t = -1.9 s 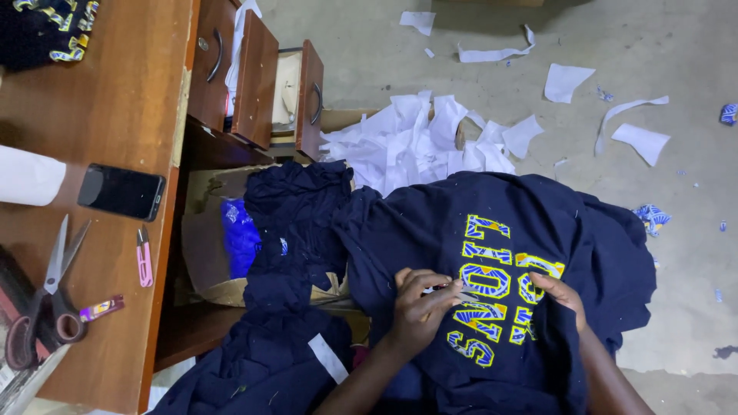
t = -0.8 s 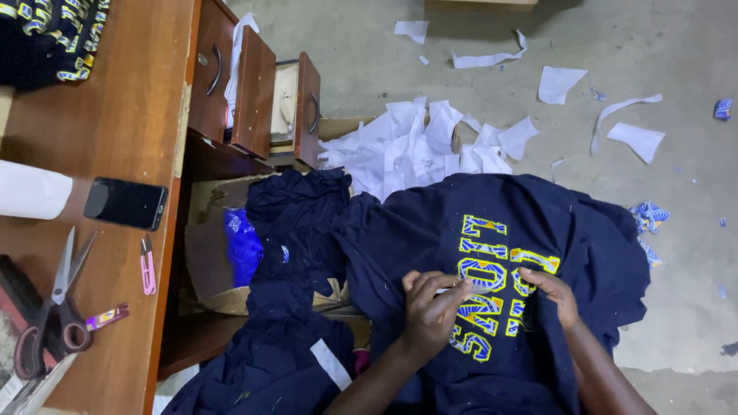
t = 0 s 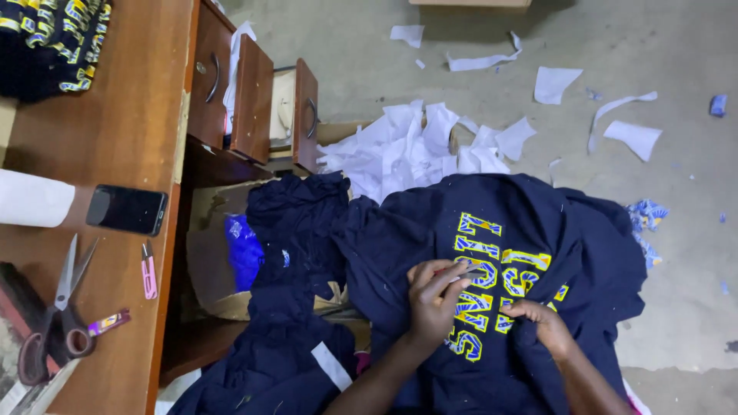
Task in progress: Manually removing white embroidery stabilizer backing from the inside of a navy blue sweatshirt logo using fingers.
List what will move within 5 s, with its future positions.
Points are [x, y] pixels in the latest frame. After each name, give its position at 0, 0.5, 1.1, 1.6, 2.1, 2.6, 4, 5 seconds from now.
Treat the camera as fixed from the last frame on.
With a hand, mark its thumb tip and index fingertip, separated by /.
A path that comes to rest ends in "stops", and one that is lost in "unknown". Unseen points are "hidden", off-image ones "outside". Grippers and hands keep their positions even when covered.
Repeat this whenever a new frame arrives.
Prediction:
small metal blade tool: [469, 270] [461, 298] [455, 296] [457, 296] [457, 299] [472, 299] hidden hidden
left hand: [467, 283]/[466, 265] [463, 309]/[467, 296] [459, 303]/[458, 290] [458, 302]/[460, 291] [461, 305]/[460, 289] [472, 307]/[470, 289] [466, 312]/[467, 304] [455, 304]/[464, 296]
right hand: [512, 321]/[503, 313] [525, 325]/[521, 325] [530, 320]/[524, 315] [530, 325]/[526, 321] [532, 321]/[529, 319] [513, 327]/[508, 309] [534, 314]/[513, 297] [543, 310]/[534, 302]

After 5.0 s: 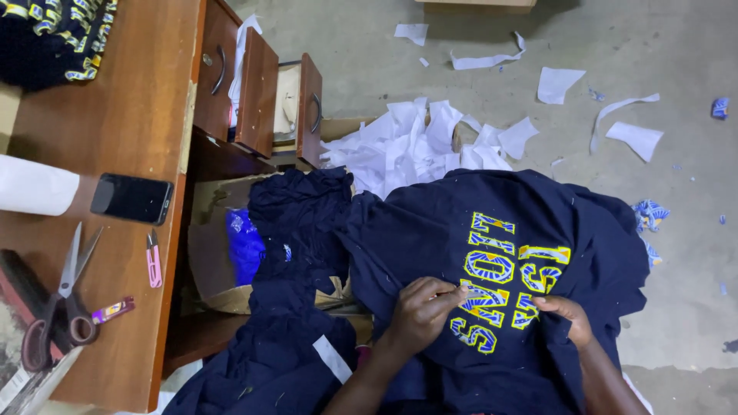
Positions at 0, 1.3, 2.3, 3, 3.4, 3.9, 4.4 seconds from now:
navy sweatshirt with ISK LIONS logo: [503, 282] [491, 280] [489, 262] [494, 273] [493, 271] [499, 278] [499, 278]
left hand: [456, 301]/[465, 293] [500, 356]/[521, 375] [505, 392]/[514, 396] [508, 388]/[514, 394] [505, 398]/[510, 405] [510, 401]/[510, 408] [507, 399]/[509, 399]
right hand: [541, 307]/[532, 299] [560, 292]/[553, 289] [517, 192]/[506, 167] [492, 224]/[471, 210] [478, 267]/[456, 253] [507, 218]/[512, 195] [541, 187]/[551, 189]

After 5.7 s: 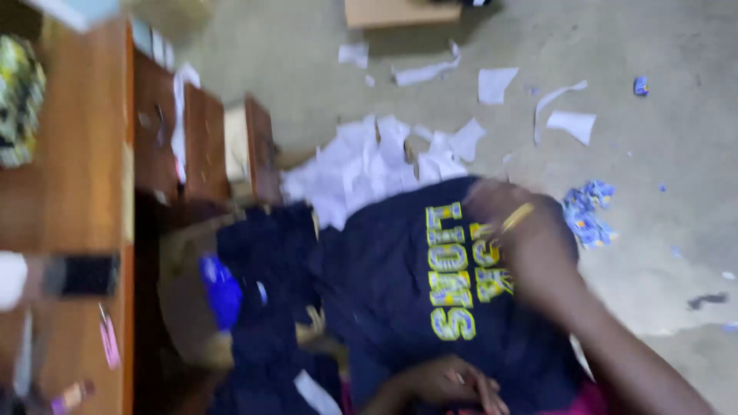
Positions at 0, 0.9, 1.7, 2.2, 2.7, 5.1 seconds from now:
left hand: [479, 401]/[477, 410] [470, 279]/[464, 242] [402, 258]/[403, 234] [472, 338]/[485, 335] [470, 324]/[479, 312] [160, 375]/[151, 364]
right hand: [496, 246]/[489, 216] [563, 266]/[555, 274] [552, 262]/[563, 253] [576, 254]/[577, 240] [492, 263]/[490, 271] [510, 253]/[509, 257]

